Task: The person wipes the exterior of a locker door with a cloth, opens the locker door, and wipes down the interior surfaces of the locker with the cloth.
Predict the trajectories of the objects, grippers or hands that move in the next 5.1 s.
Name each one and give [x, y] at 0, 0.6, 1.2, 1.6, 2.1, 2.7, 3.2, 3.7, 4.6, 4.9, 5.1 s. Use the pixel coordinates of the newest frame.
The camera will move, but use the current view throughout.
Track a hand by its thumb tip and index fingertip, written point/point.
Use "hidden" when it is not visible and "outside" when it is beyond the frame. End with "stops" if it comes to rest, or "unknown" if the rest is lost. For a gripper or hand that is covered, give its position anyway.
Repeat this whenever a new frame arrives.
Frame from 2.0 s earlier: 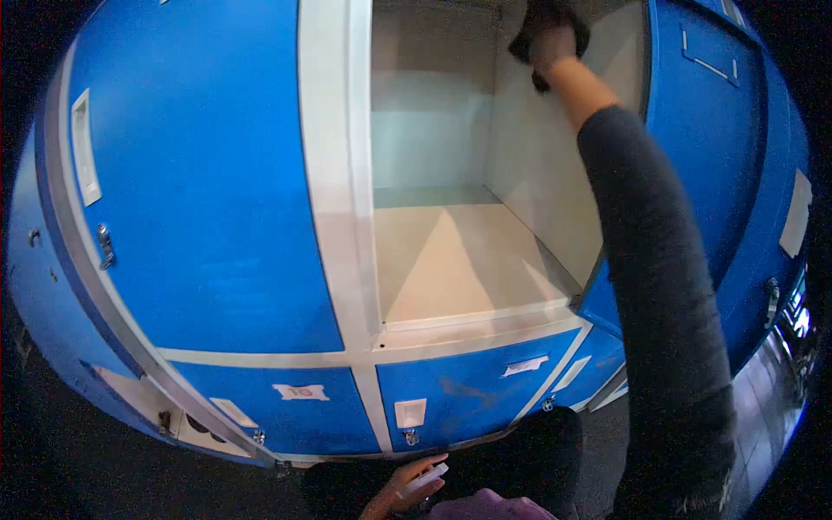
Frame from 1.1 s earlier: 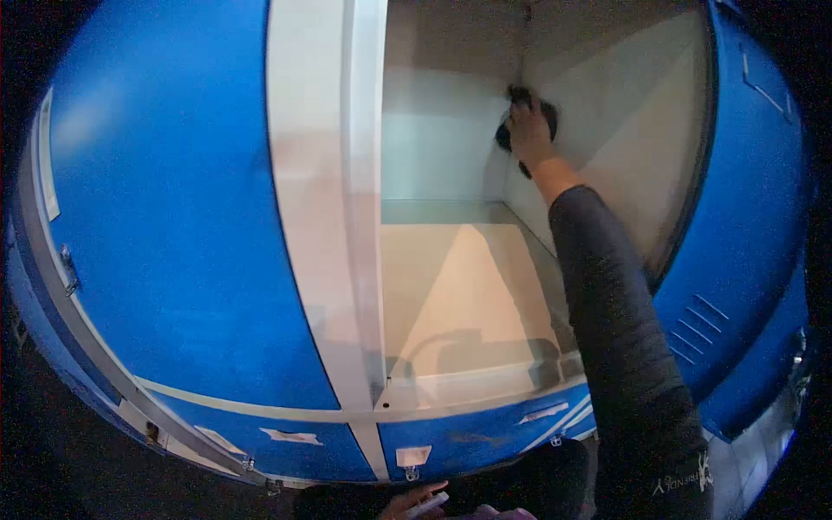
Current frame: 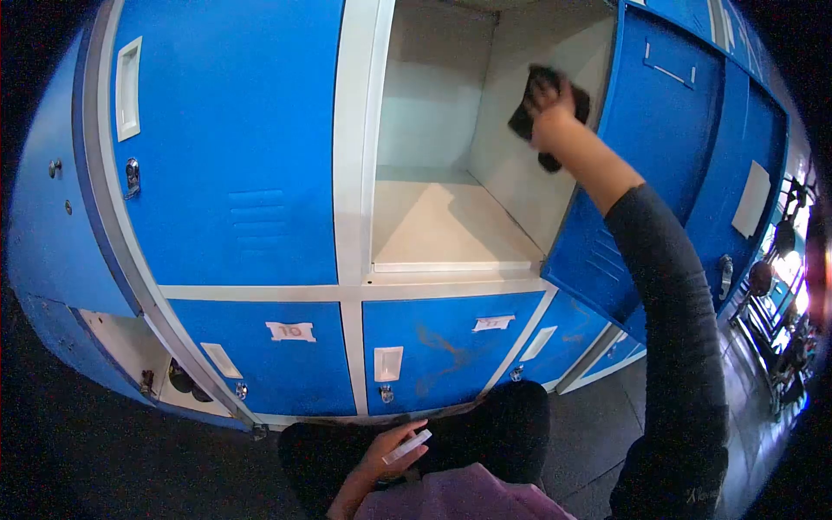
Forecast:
dark cleaning cloth: [549, 109] [512, 302] [565, 409] [573, 392] [742, 136] [574, 94] [572, 112] [546, 200] [549, 195] [587, 67] [550, 163]
clear spray bottle: [400, 460] [396, 456] [497, 247] [493, 251] [431, 380] [397, 438] stops
left hand: [426, 450]/[423, 423] [419, 434]/[411, 405] [492, 116]/[484, 123] [495, 124]/[485, 132] [471, 354]/[473, 300] [419, 436]/[424, 405] stops
right hand: [543, 120]/[535, 88] [523, 310]/[517, 290] [568, 406]/[561, 393] [584, 395]/[577, 370] [739, 137]/[745, 118] [574, 121]/[557, 90] [565, 127]/[569, 121] [535, 209]/[541, 195] [543, 197]/[552, 194] [575, 77]/[584, 70] [542, 175]/[545, 164]

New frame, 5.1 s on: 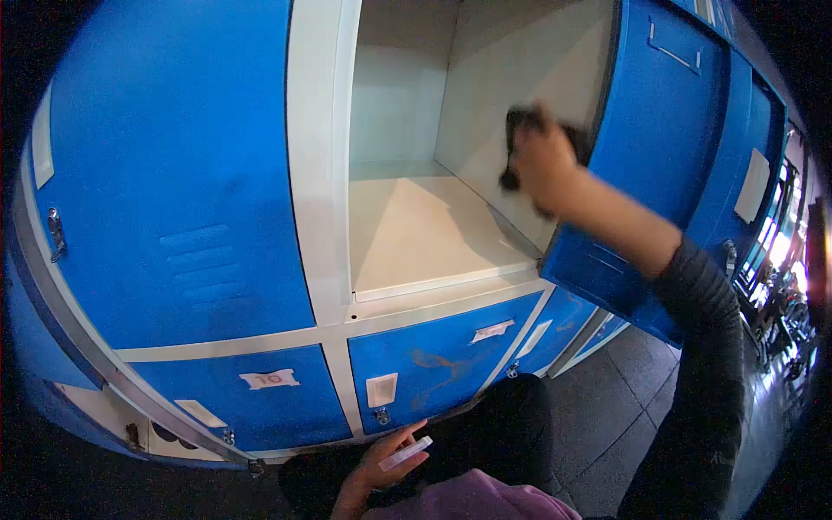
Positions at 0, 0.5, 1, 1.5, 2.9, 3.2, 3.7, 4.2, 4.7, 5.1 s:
dark cleaning cloth: [538, 149] [537, 28] [471, 142] [486, 91] [470, 141] [511, 44] [500, 34] [454, 92] [486, 78] [545, 26]
clear spray bottle: [402, 464] [403, 466] [400, 469] [397, 464] [395, 466] [401, 467] [397, 460] [401, 433] [401, 461] [406, 469]
left hand: [427, 457]/[423, 423] [427, 457]/[423, 423] [424, 462]/[420, 426] [422, 454]/[417, 421] [420, 456]/[414, 424] [425, 459]/[420, 426] [420, 450]/[416, 423] [419, 428]/[419, 413] [425, 452]/[419, 424] [430, 457]/[424, 427]
right hand: [530, 163]/[531, 150] [517, 41]/[516, 14] [463, 149]/[459, 130] [468, 100]/[471, 81] [457, 149]/[457, 129] [470, 49]/[465, 20] [486, 36]/[488, 12] [445, 102]/[443, 82] [469, 89]/[469, 62] [539, 47]/[530, 14]

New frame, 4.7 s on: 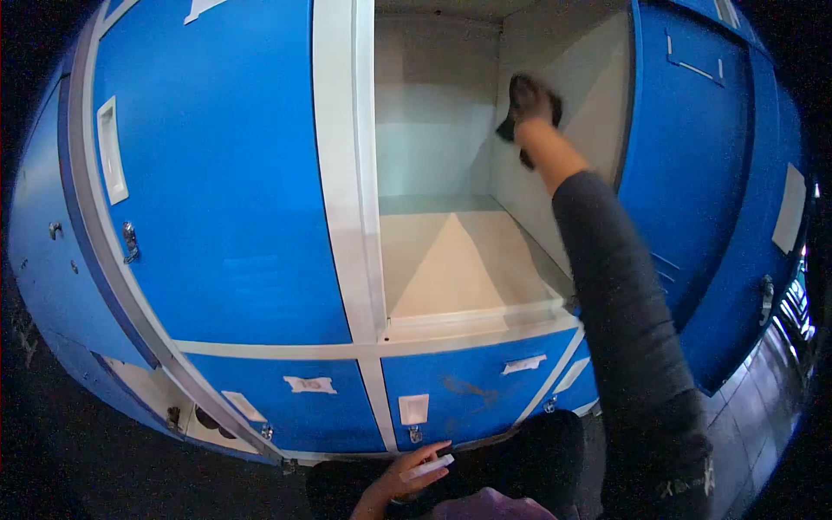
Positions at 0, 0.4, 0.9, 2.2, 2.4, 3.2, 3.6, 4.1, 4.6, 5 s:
dark cleaning cloth: [529, 112] [574, 54] [545, 205] [466, 455] [471, 466] [475, 466] [477, 465] [484, 398] [400, 13] [349, 36]
clear spray bottle: [421, 477] [424, 485] [417, 496] [499, 440] [532, 380] [523, 287] [509, 311] [409, 457] [350, 482] [346, 473]
left hand: [445, 472]/[447, 445] [449, 477]/[450, 449] [442, 489]/[444, 460] [486, 415]/[456, 363] [546, 307]/[447, 231] [539, 154]/[476, 64] [530, 171]/[453, 78] [408, 409]/[343, 352] [347, 458]/[315, 433] [333, 443]/[309, 427]
right hand: [513, 124]/[512, 96] [571, 77]/[559, 42] [527, 232]/[525, 208] [469, 449]/[453, 444] [465, 450]/[448, 447] [466, 465]/[445, 459] [461, 466]/[439, 458] [481, 427]/[465, 383] outside [328, 58]/[351, 20]

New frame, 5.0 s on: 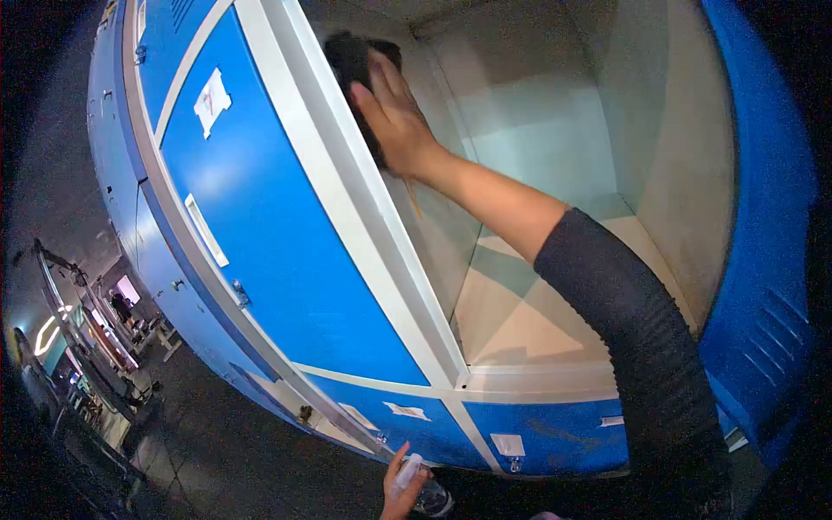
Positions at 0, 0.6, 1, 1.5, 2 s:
dark cleaning cloth: [361, 81] [378, 99] [421, 127] [355, 53] [441, 115]
clear spray bottle: [425, 490] [431, 484] [432, 480] [437, 486] [444, 472]
left hand: [420, 463]/[407, 443] [429, 456]/[415, 437] [435, 455]/[422, 438] [447, 469]/[442, 454] [460, 465]/[456, 452]
right hand: [349, 113]/[358, 62] [333, 104]/[333, 59] [406, 124]/[414, 100] [332, 73]/[329, 43] [427, 118]/[423, 98]

